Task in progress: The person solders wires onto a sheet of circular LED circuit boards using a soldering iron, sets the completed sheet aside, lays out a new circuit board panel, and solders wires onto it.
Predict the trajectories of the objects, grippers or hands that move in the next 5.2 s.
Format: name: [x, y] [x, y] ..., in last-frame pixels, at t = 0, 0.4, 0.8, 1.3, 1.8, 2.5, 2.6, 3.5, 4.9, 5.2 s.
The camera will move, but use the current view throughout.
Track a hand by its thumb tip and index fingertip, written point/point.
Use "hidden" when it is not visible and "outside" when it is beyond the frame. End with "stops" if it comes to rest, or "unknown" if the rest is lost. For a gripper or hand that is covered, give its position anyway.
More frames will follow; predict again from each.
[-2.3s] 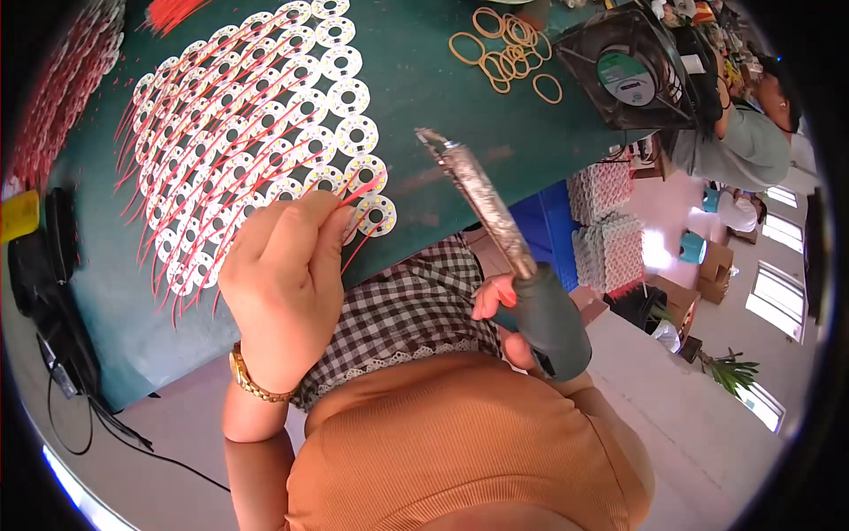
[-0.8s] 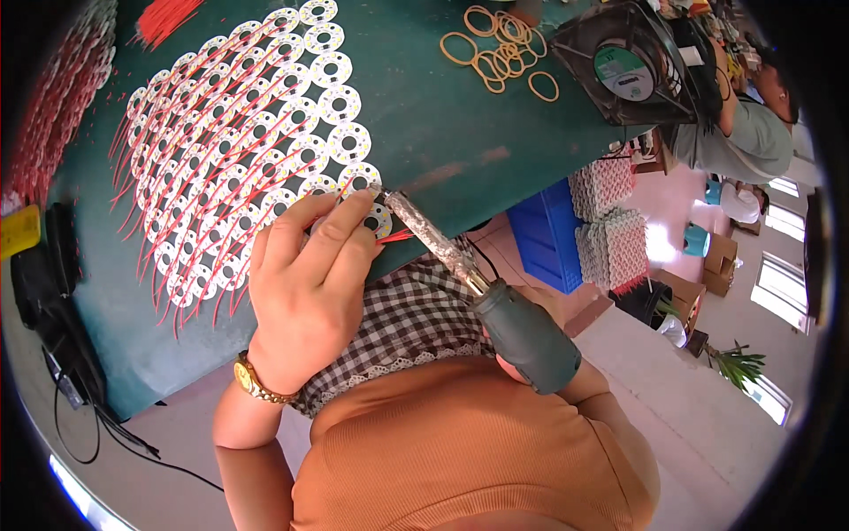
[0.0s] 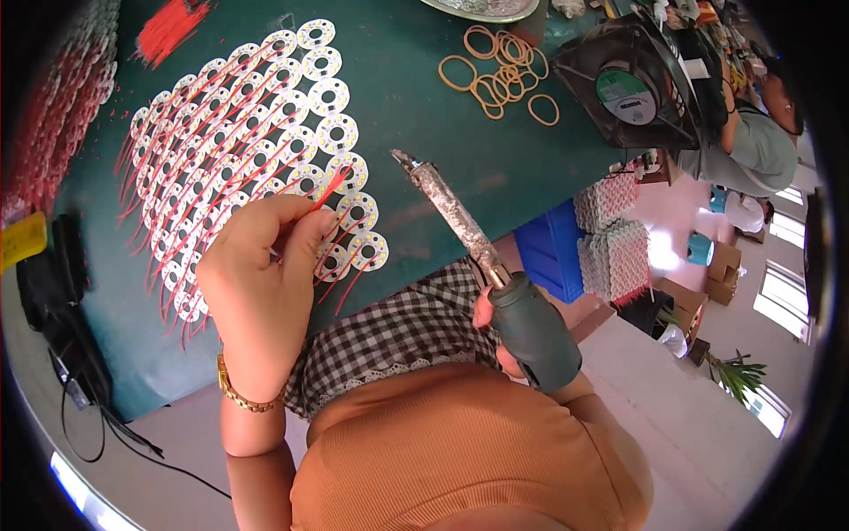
dark green soldering gun: [507, 289] [495, 295] [477, 293] [475, 294] [505, 295] [490, 284] [489, 283] [476, 281] [481, 288] [477, 289]
small bunch of red wires: [326, 194] [330, 195] [330, 196] [328, 196] [329, 195] [319, 189] [324, 201] [323, 178] stops
left hand: [322, 219]/[309, 213] [317, 211]/[304, 220] [316, 213]/[305, 223] [316, 212]/[305, 224] [316, 213]/[306, 222] [301, 202]/[294, 208] [299, 216]/[294, 220] [305, 193]/[295, 205] stops
right hand: [475, 305]/[479, 317] [462, 312]/[470, 320] [457, 337]/[465, 293] [463, 338]/[471, 309] [461, 319]/[466, 310] [459, 312]/[459, 303] [458, 310]/[458, 298] [454, 316]/[456, 304] [453, 329]/[459, 312] [457, 326]/[465, 309]

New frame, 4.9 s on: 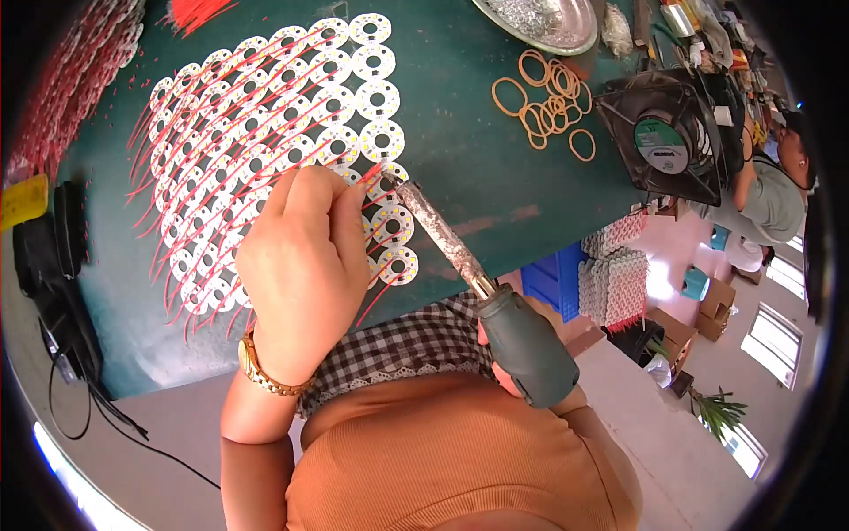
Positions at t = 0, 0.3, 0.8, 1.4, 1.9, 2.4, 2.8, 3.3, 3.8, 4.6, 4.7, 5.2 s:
dark green soldering gun: [494, 301] [491, 302] [516, 278] [525, 271] [508, 270] [492, 271] [501, 275] [492, 276] [493, 274] [673, 174] [595, 186] [531, 259]
small bunch of red wires: [369, 177] [370, 174] [359, 177] [375, 140] [370, 139] [368, 142] [366, 145] [371, 143] [372, 141] [371, 159] [369, 179] [369, 175]
left hand: [348, 190]/[338, 205] [350, 188]/[338, 198] [333, 194]/[324, 203] [362, 158]/[351, 163] [356, 156]/[344, 163] [353, 160]/[342, 164] [352, 162]/[341, 166] [357, 161]/[347, 162] [359, 159]/[349, 159] [351, 171]/[340, 169] [346, 185]/[334, 183] [348, 187]/[342, 185]
right hand: [461, 338]/[469, 322] [468, 336]/[477, 320] [490, 328]/[494, 291] [513, 320]/[498, 265] [482, 335]/[483, 289] [475, 313]/[471, 295] [475, 307]/[476, 301] [467, 323]/[475, 301] [472, 314]/[484, 297] [639, 295]/[618, 208] [599, 298]/[563, 228] [499, 347]/[490, 276]

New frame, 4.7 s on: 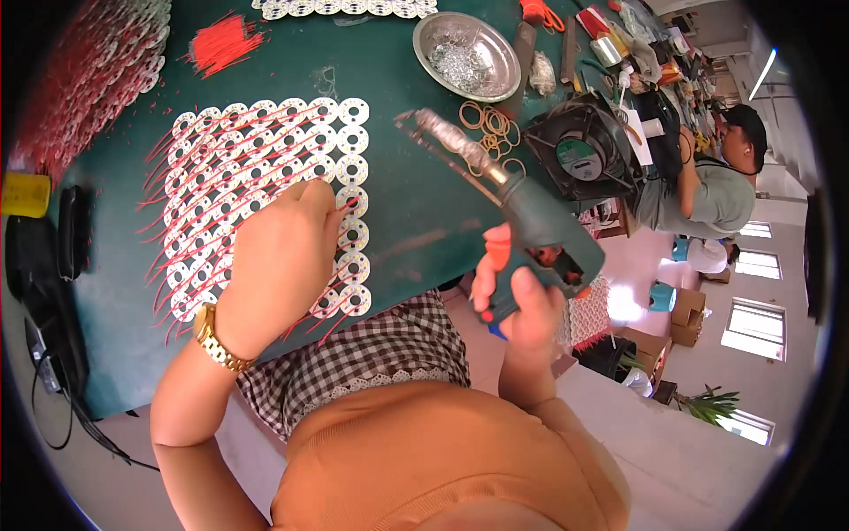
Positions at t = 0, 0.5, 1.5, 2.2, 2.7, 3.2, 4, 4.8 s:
dark green soldering gun: [515, 194] [477, 265] [450, 291] [454, 297] [469, 283] [468, 269] [453, 265] [461, 271]
small bunch of red wires: [345, 207] [345, 203] [336, 201] [336, 200] [334, 198] [335, 171] [343, 180] [340, 179]
left hand: [327, 212]/[318, 210] [329, 213]/[325, 211] [320, 214]/[310, 220] [321, 213]/[311, 217] [320, 211]/[309, 212] [315, 185]/[308, 184] [329, 190]/[320, 196] [326, 189]/[320, 194]
right hand: [528, 274]/[497, 232] [459, 337]/[446, 285] [433, 338]/[430, 304] [440, 328]/[448, 317] [459, 331]/[457, 305] [466, 281]/[447, 291] [454, 319]/[439, 282] [446, 311]/[438, 297]

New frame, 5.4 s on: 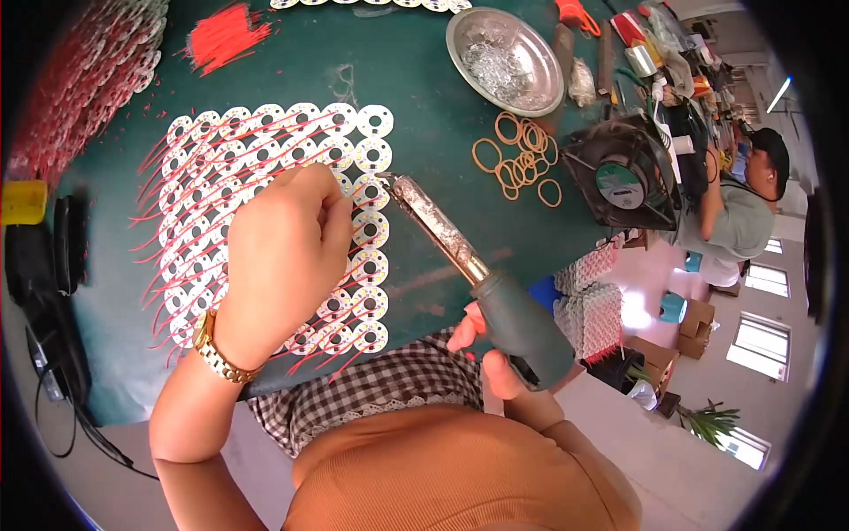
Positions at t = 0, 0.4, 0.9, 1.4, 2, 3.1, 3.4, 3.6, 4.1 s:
dark green soldering gun: [490, 285] [469, 285] [461, 289] [470, 288] [479, 288] [437, 297] [417, 300] [411, 290] [416, 284]
small bunch of red wires: hidden hidden hidden hidden hidden hidden hidden [211, 55] [179, 43]
left hand: [336, 205]/[326, 210] [335, 204]/[322, 212] [337, 201]/[325, 206] [339, 201]/[329, 207] [337, 204]/[321, 155] [227, 75]/[229, 65] [219, 78]/[226, 69] [203, 71]/[206, 62] [176, 60]/[177, 67]
right hand: [475, 372]/[465, 309] [459, 355]/[459, 309] [457, 336]/[452, 302] [447, 332]/[455, 315] [463, 337]/[462, 300] [438, 315]/[418, 306] [417, 361]/[430, 283] [415, 356]/[429, 280] [425, 337]/[437, 295]

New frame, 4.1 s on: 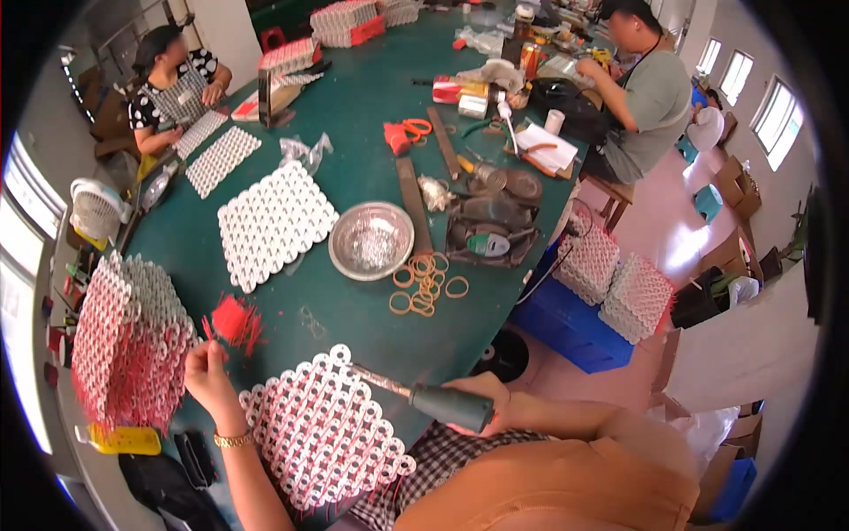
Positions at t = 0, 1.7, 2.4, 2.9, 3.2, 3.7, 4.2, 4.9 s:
dark green soldering gun: [422, 398] [423, 363] [422, 363] [433, 355] [428, 365] [433, 368] [447, 348] [438, 368]
small bunch of red wires: [208, 332] [328, 363] [331, 364] [329, 363] [328, 364] [327, 360] stops
left hand: [214, 342]/[216, 345] [322, 376]/[318, 381] [323, 376]/[319, 381] [323, 375]/[318, 382] [321, 378]/[317, 383] [316, 368]/[310, 374] [330, 363]/[322, 370] [330, 366]/[324, 373]
right hand: [452, 426]/[438, 397] [447, 410]/[439, 391] [446, 410]/[436, 389] [452, 406]/[443, 384] [445, 408]/[442, 392] [445, 408]/[442, 393] [460, 395]/[445, 371] [457, 408]/[452, 399]

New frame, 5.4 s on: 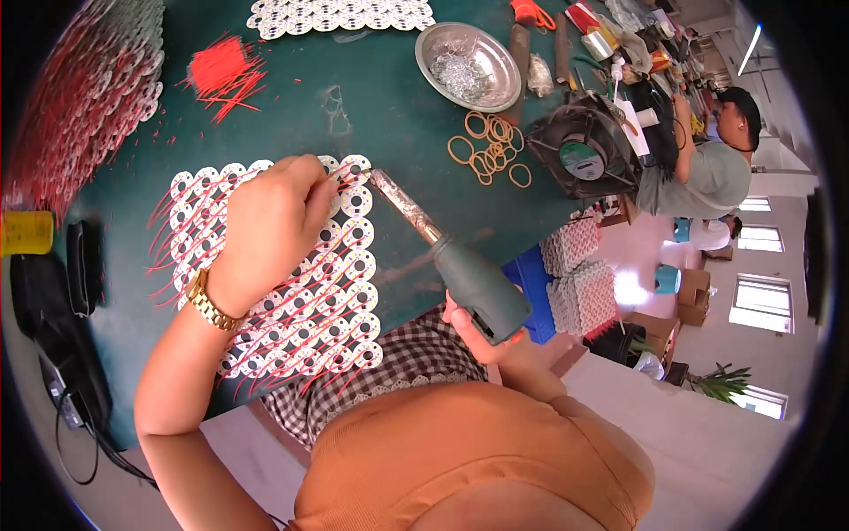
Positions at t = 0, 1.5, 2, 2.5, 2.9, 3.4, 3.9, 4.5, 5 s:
dark green soldering gun: [447, 250] [430, 250] [421, 249] [430, 258] [427, 264] [427, 258] [432, 258] [412, 260] [410, 266]
small bunch of red wires: [338, 174] [342, 224] [328, 222] [317, 207] [322, 210] [316, 212] [321, 209] [314, 210] [322, 213]
left hand: [329, 183]/[314, 188] [336, 236]/[326, 235] [327, 230]/[318, 232] [317, 216]/[312, 216] stops
right hand: [445, 315]/[448, 291] [425, 303]/[431, 286] [416, 302]/[423, 279] [421, 306]/[430, 289] [417, 305]/[427, 291] [417, 305]/[431, 289] [419, 306]/[435, 294] [403, 304]/[415, 281] [407, 304]/[407, 280]

